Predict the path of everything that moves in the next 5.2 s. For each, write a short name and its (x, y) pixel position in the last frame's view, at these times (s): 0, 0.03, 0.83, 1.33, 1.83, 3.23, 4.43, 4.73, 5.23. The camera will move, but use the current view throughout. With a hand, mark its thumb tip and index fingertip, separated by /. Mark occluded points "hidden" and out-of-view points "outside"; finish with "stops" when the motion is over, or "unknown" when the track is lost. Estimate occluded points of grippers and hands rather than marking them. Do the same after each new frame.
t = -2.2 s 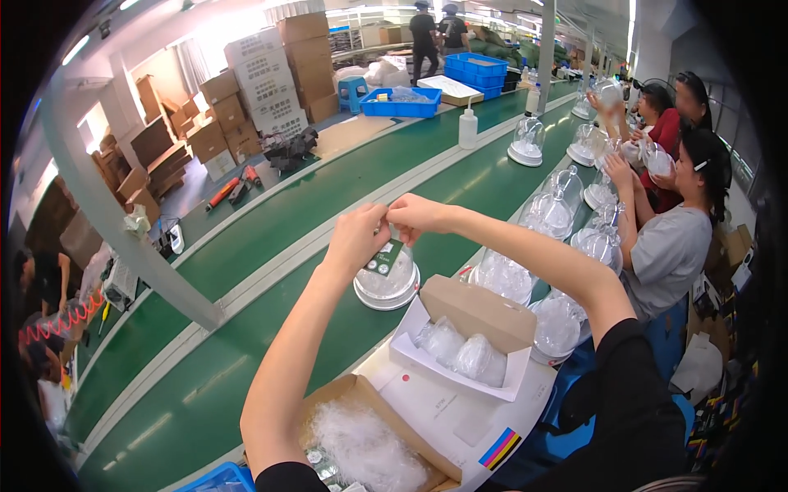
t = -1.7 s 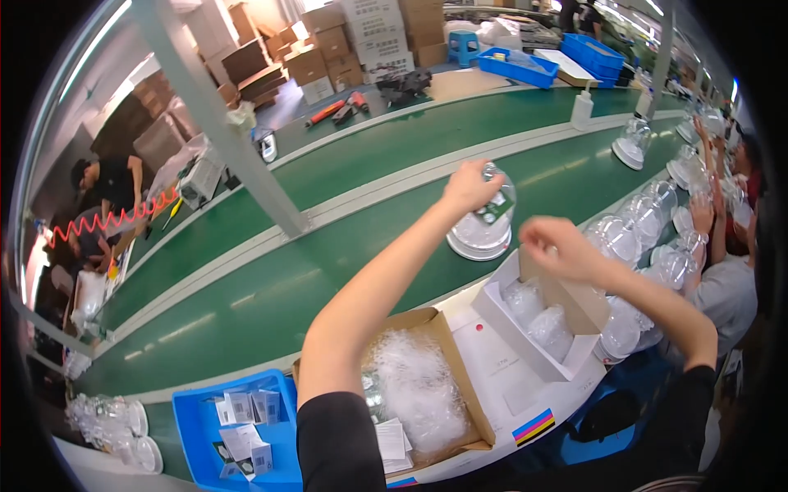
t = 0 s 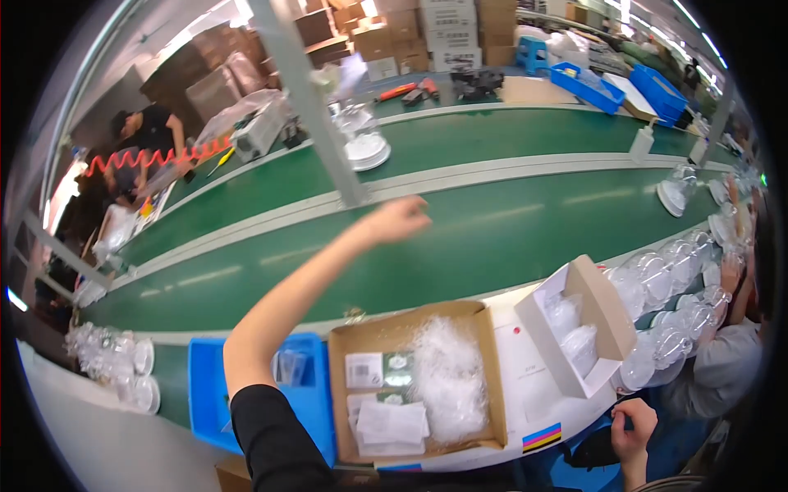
green and white folded tag: (393, 422) (393, 422) (393, 422) (393, 422) (393, 422) (389, 422) (398, 394) stops
left hand: (428, 224)/(423, 206) (433, 252)/(432, 235) outside (437, 485)/(438, 482) outside (373, 411)/(379, 410) (382, 384)/(384, 392) stops
right hand: (616, 417)/(617, 414) (612, 418)/(613, 417) outside outside outside (412, 444)/(414, 441) (456, 340)/(457, 336) stops

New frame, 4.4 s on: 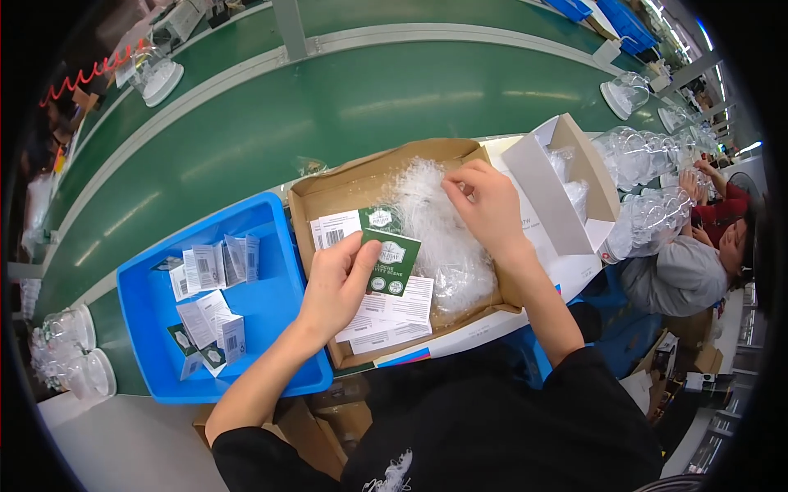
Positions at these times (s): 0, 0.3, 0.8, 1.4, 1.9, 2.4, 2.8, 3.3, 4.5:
green and white folded tag: (389, 262) (391, 267) (389, 268) (389, 279) (384, 283) (386, 272) (384, 272) (350, 282) (348, 265)
left hand: (376, 245)/(376, 259) (381, 246)/(382, 260) (381, 250)/(383, 256) (386, 249)/(395, 244) (375, 243)/(386, 248) (381, 254)/(381, 240) (374, 254)/(374, 241) (350, 258)/(349, 245) (337, 249)/(344, 236)
right hand: (448, 188)/(449, 184) (453, 187)/(454, 184) (460, 177)/(463, 180) (414, 195)/(413, 201) (386, 240)/(378, 237) (392, 234)/(392, 227) (390, 236)/(391, 228) (362, 251)/(370, 243) (362, 239)/(364, 233)

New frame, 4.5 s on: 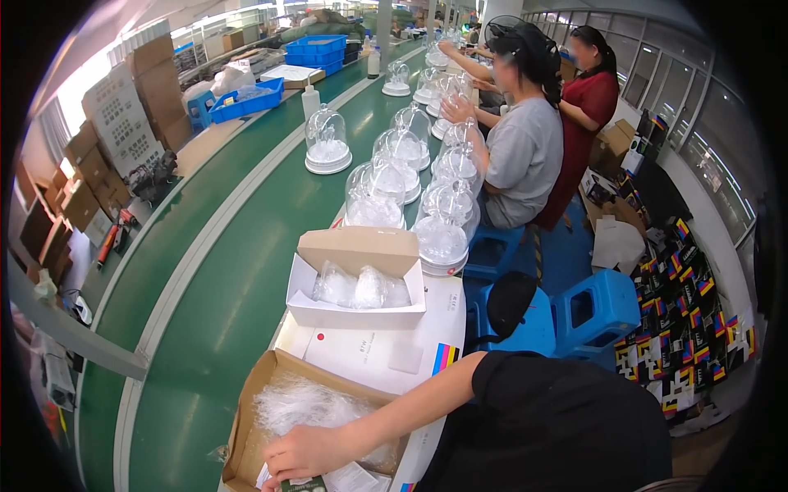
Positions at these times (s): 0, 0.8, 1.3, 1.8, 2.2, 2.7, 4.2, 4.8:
right hand: (283, 475)/(281, 471) (290, 491)/outside (279, 480)/(280, 485) (287, 483)/(281, 484) (283, 477)/(279, 476) (289, 484)/(285, 482) (295, 482)/(292, 475) (296, 482)/(295, 477)

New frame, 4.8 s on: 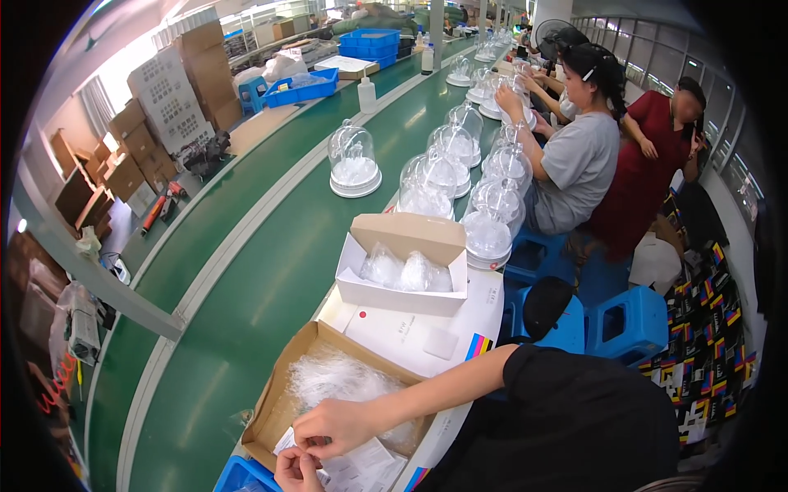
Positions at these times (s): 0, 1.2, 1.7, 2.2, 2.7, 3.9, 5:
green and white folded tag: (318, 465) (328, 443) (329, 445) (329, 442) (328, 442) (331, 442) (318, 436)
left hand: (305, 452)/(307, 452) (321, 446)/(319, 444) (320, 446)/(320, 441) (321, 443)/(320, 437) (322, 445)/(322, 439) (322, 445)/(322, 440) (330, 437)/(308, 421)
right hand: (314, 452)/(314, 446) (332, 443)/(331, 435) (333, 436)/(327, 429) (331, 433)/(327, 426) (331, 434)/(327, 428) (330, 435)/(326, 428) (325, 411)/(326, 408)

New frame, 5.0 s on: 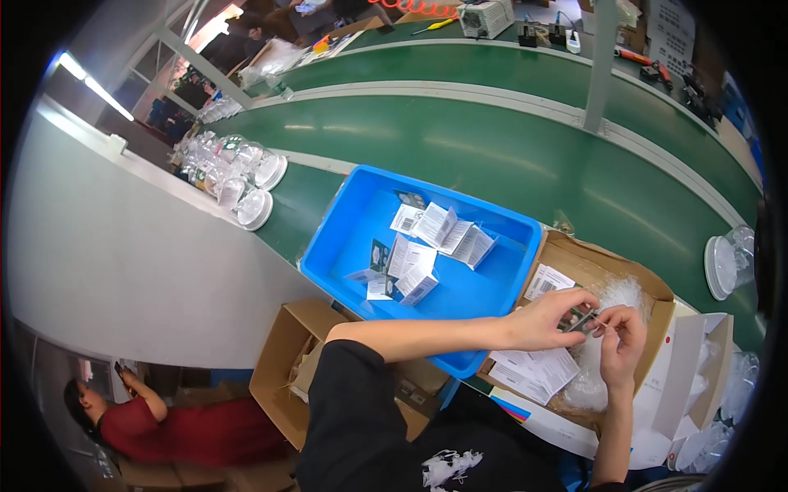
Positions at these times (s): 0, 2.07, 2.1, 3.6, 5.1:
clear dome with white base: (731, 262) (711, 248) (711, 249) (652, 109) (665, 110)
green and white folded tag: (579, 320) (721, 224) (721, 225) hidden hidden
left hand: (583, 335)/(597, 310) (736, 222)/(734, 209) (735, 222)/(735, 208) (662, 85)/(653, 71) (506, 198)/(499, 198)
right hand: (606, 326)/(609, 327) (739, 221)/(737, 230) (738, 222)/(736, 230) (696, 239)/(693, 240) (605, 301)/(610, 296)

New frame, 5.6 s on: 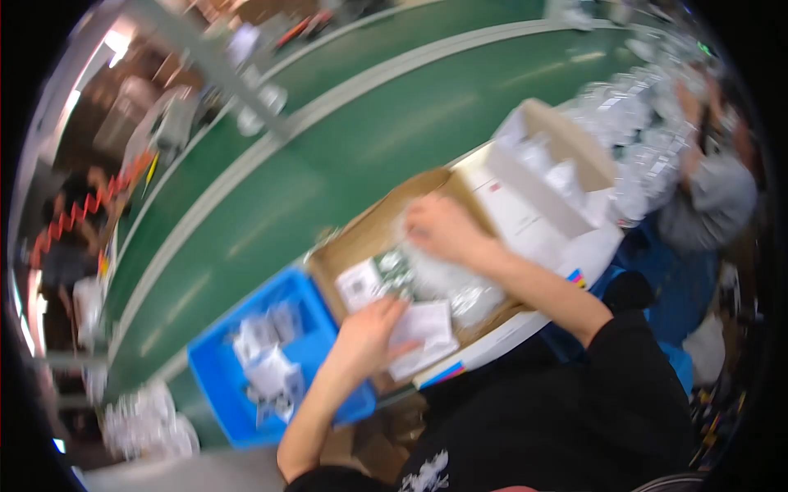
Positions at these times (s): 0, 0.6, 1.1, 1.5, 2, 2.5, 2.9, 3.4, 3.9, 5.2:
green and white folded tag: (416, 327) (414, 324) (379, 292) (390, 291) (374, 291) (367, 290) (347, 289) (346, 294) (361, 304) (349, 304)
left hand: (412, 340)/(403, 305) (405, 345)/(408, 314) (370, 297)/(366, 289) (385, 298)/(373, 301) (376, 303)/(377, 289) (355, 280)/(357, 271) (346, 273)/(356, 264) (345, 273)/(341, 266) (364, 297)/(365, 280) (344, 289)/(343, 286)
right hand: (412, 237)/(413, 228) (397, 228)/(399, 224) (343, 235)/(335, 230) (363, 229)/(362, 230) (359, 252)/(357, 251) (364, 258)/(366, 261) (360, 283)/(360, 286) (364, 266)/(367, 269) (361, 250)/(360, 252) (353, 287)/(347, 284)

